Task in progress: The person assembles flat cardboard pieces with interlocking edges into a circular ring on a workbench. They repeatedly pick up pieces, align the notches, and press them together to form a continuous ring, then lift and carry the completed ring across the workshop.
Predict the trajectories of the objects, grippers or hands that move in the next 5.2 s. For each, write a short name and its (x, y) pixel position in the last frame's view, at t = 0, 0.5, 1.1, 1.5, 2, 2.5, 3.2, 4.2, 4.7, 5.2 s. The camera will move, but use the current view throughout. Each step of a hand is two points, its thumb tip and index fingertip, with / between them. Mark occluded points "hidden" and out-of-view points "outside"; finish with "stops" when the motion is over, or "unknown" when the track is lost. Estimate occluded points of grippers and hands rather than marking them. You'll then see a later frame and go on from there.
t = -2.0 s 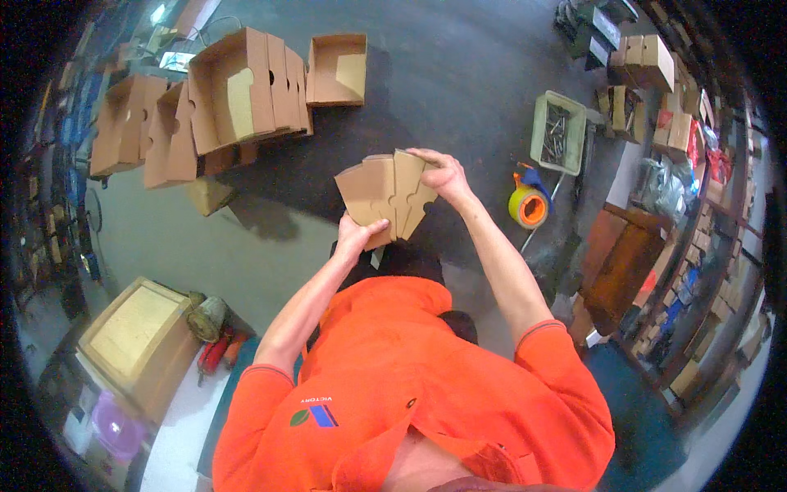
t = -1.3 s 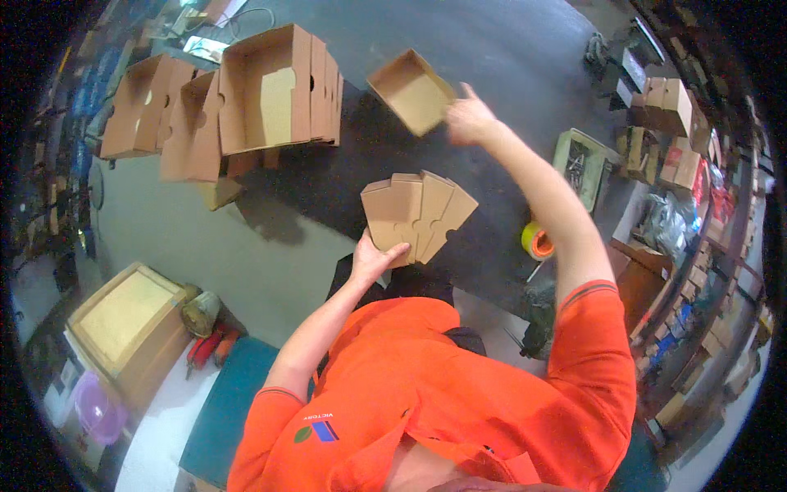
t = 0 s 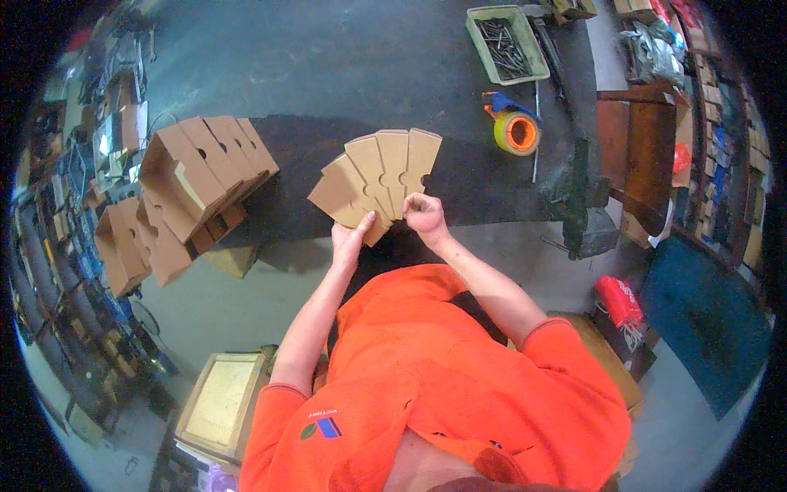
fan of nested cardboard boxes: (365, 191) (365, 191) (373, 185) (378, 180) (376, 180) (376, 180) (351, 182) (353, 179) (356, 188) (347, 195)
notched brown cardboard box: (421, 162) (419, 170) (417, 163) (403, 167) (402, 162) (401, 158) (367, 137) (376, 138) (384, 149) hidden
notched brown cardboard box: (181, 181) (181, 181) (181, 181) (181, 181) (187, 191) (421, 79) (407, 77) (399, 128) (394, 153) (396, 131)
left hand: (372, 214)/(362, 208) (370, 216)/(359, 208) (368, 215)/(359, 209) (360, 222)/(348, 219) (333, 236)/(320, 232) (304, 182)/(274, 171) (309, 172)/(290, 167) (314, 165)/(299, 163) (313, 180)/(299, 178) (256, 227)/(264, 214)
right hand: (405, 209)/(402, 212) (436, 180)/(418, 177) (409, 169)/(386, 166) (419, 177)/(411, 168) (229, 253)/(204, 234) (465, 132)/(455, 111) (402, 124)/(395, 110) (411, 112)/(392, 90) (354, 112)/(340, 87) (272, 225)/(242, 206)

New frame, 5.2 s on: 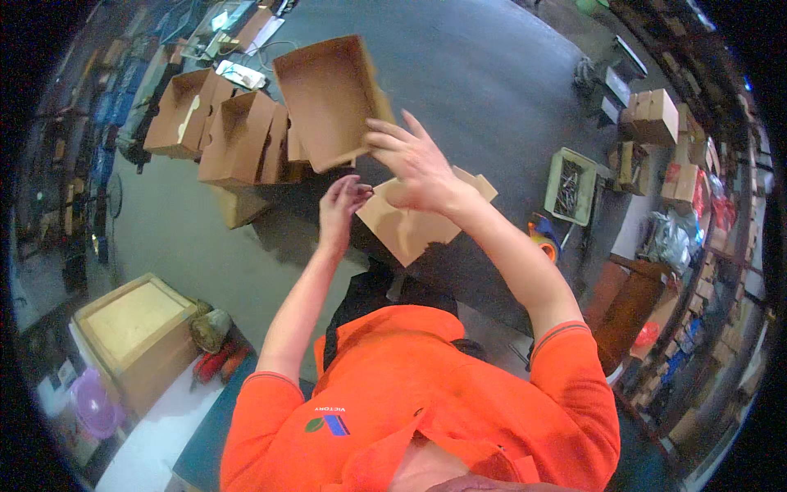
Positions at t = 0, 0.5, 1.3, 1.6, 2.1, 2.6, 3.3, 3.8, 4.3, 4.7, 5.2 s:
fan of nested cardboard boxes: (408, 224) (408, 224) (408, 224) (408, 224) (424, 203) (428, 200) (420, 215) (420, 215) (420, 215) (420, 215) (423, 202)
notched brown cardboard box: hidden hidden (462, 184) (462, 184) (458, 180) (459, 180) hidden hidden hidden (481, 186) (461, 176)
notched brown cardboard box: (483, 188) (483, 188) (483, 188) (483, 188) (473, 188) (477, 185) (478, 191) (478, 191) (478, 191) (478, 191) (463, 185)
notched brown cardboard box: (330, 102) (477, 201) (511, 226) (536, 220) (497, 202) (493, 197) (496, 202) (496, 202) (496, 202) (496, 202) (479, 197)
notched brown cardboard box: hidden (323, 117) (323, 117) (323, 117) (323, 117) (323, 117) (320, 124) (435, 152) (511, 200) (533, 233) (499, 217)
left hand: (352, 182)/(359, 178) (456, 188)/(480, 198) (499, 221)/(490, 201) (453, 174)/(444, 153) (437, 162)/(427, 145) (439, 161)/(428, 145) (376, 206)/(375, 196) (397, 164)/(424, 161) (511, 187)/(513, 190) (530, 242)/(527, 209) (442, 159)/(429, 144)
right hand: (390, 188)/(375, 157) (468, 284)/(463, 264) (494, 294)/(479, 271) (507, 259)/(499, 240) (477, 230)/(470, 225) (464, 225)/(455, 228) (355, 182)/(351, 171) (456, 245)/(441, 226) (502, 278)/(498, 260) (511, 291)/(502, 265) (488, 239)/(481, 226)

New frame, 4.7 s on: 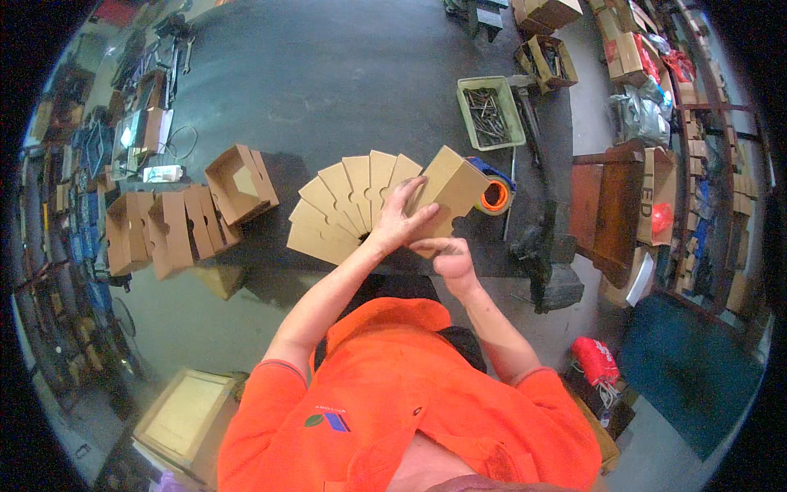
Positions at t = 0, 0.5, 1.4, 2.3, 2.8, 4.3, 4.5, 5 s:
fan of nested cardboard boxes: (336, 213) (342, 213) (340, 219) (344, 228) (346, 224) (346, 224) (347, 214) (347, 214)
notched brown cardboard box: (403, 176) (397, 180) (400, 179) (382, 179) hidden hidden hidden hidden
notched brown cardboard box: (445, 194) (419, 191) (420, 193) (396, 184) hidden (418, 181) (419, 179) (417, 172)
notched brown cardboard box: (236, 183) (236, 183) (236, 183) (236, 183) (245, 187) (465, 221) (433, 201) (428, 199)
left hand: (433, 208)/(419, 176) (330, 170)/(316, 162) (328, 166)/(316, 164) (320, 180)/(308, 175) (265, 262)/(269, 258) (368, 166)/(356, 146) (347, 159)/(334, 148) (348, 155)/(336, 147)
right hand: (436, 266)/(411, 246) (410, 220)/(397, 211) (425, 195)/(411, 192) (387, 207)/(378, 200) (273, 218)/(268, 211) (441, 267)/(434, 235) (413, 224)/(408, 206) (416, 210)/(402, 204)

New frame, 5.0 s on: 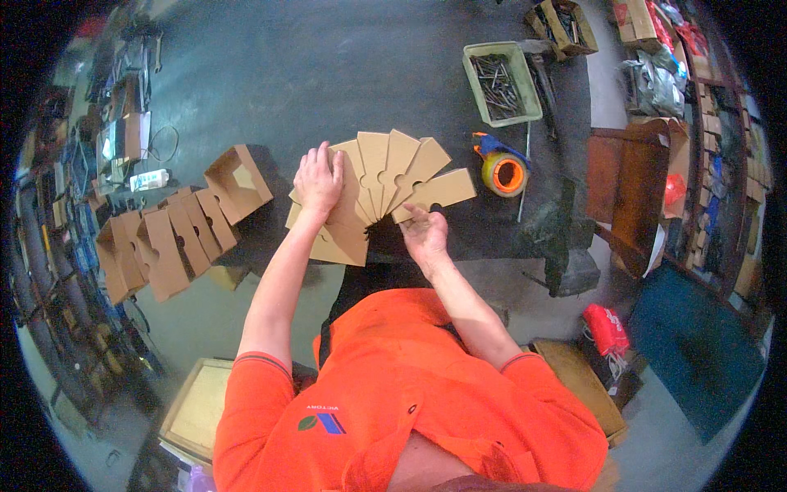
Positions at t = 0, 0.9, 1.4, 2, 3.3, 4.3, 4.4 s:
notched brown cardboard box: (237, 183) (237, 183) (237, 183) (229, 155) (480, 226) (442, 202) (445, 201)
left hand: (340, 154)/(326, 145) (337, 161)/(323, 154) (285, 228)/(280, 220) (242, 293)/(252, 279) (380, 167)/(370, 146) (352, 137)/(343, 141) (356, 136)/(346, 140)
right hand: (423, 211)/(407, 205) (451, 201)/(442, 171) (289, 195)/(265, 185) (269, 216)/(247, 214) (457, 257)/(455, 230) (486, 212)/(483, 191) (477, 200)/(477, 175)

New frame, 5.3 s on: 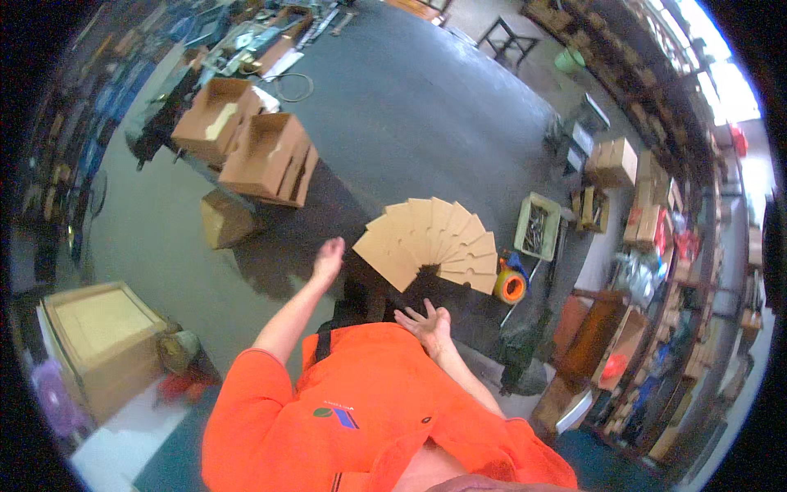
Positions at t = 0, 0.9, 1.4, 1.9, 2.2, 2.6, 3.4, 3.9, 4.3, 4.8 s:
notched brown cardboard box: (262, 156) (262, 156) (262, 153) (324, 244) (343, 215) (343, 213) (343, 212) (370, 249) (348, 225) (350, 221)
notched brown cardboard box: hidden hidden hidden (274, 161) (274, 161) (277, 160) (281, 211) (301, 217) (328, 205) (325, 212)
left hand: (339, 236)/(339, 237) (238, 233)/(247, 235) (212, 182)/(229, 188) (214, 183)/(224, 192) (224, 172)/(234, 182) (227, 178)/(234, 175) (239, 230)/(235, 215) (268, 234)/(260, 215) (301, 226)/(297, 202) (310, 238)/(305, 221)
right hand: (435, 304)/(426, 298) (378, 247)/(380, 240) (219, 214)/(227, 204) (285, 285)/(281, 264) (315, 263)/(319, 251) (345, 245)/(345, 237) (291, 258)/(298, 242) (313, 268)/(320, 245) (301, 253)/(304, 228) (316, 241)/(307, 236)

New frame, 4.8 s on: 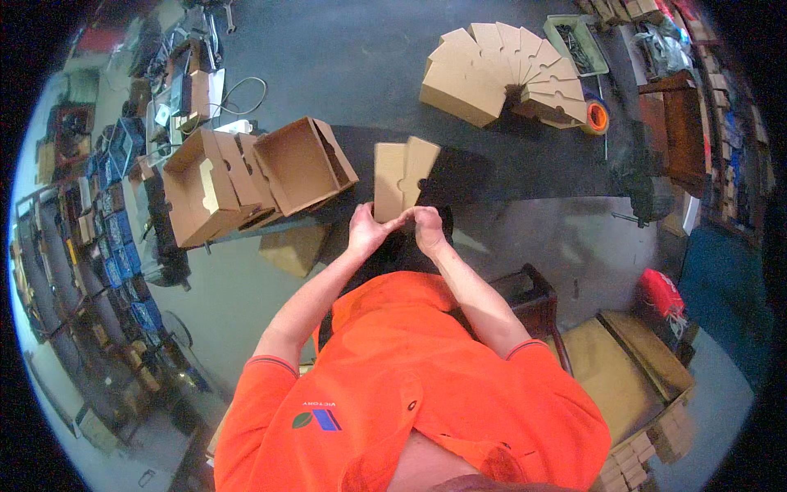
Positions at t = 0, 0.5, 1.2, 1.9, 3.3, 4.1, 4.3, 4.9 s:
notched brown cardboard box: (421, 170) (408, 168) (410, 166) (411, 165) (402, 160) (396, 157) (399, 160) (409, 163)
notched brown cardboard box: (390, 180) (380, 182) (396, 210) (382, 169) (379, 171) (373, 170) (376, 168) (386, 173)
notched brown cardboard box: (299, 165) (299, 165) (363, 146) (467, 173) (437, 164) (423, 158) (425, 162) (433, 163)
left hand: (402, 219)/(383, 205) (404, 221)/(391, 203) (398, 223)/(374, 209) (406, 190)/(381, 177) (402, 187)/(386, 175) (398, 184)/(378, 176) (398, 186)/(376, 179) (401, 194)/(374, 187)
right hand: (411, 217)/(398, 219) (406, 219)/(397, 221) (401, 227)/(384, 202) (447, 227)/(451, 214) (429, 203)/(417, 198) (433, 183)/(425, 178) (451, 144)/(449, 111) (315, 227)/(321, 219)

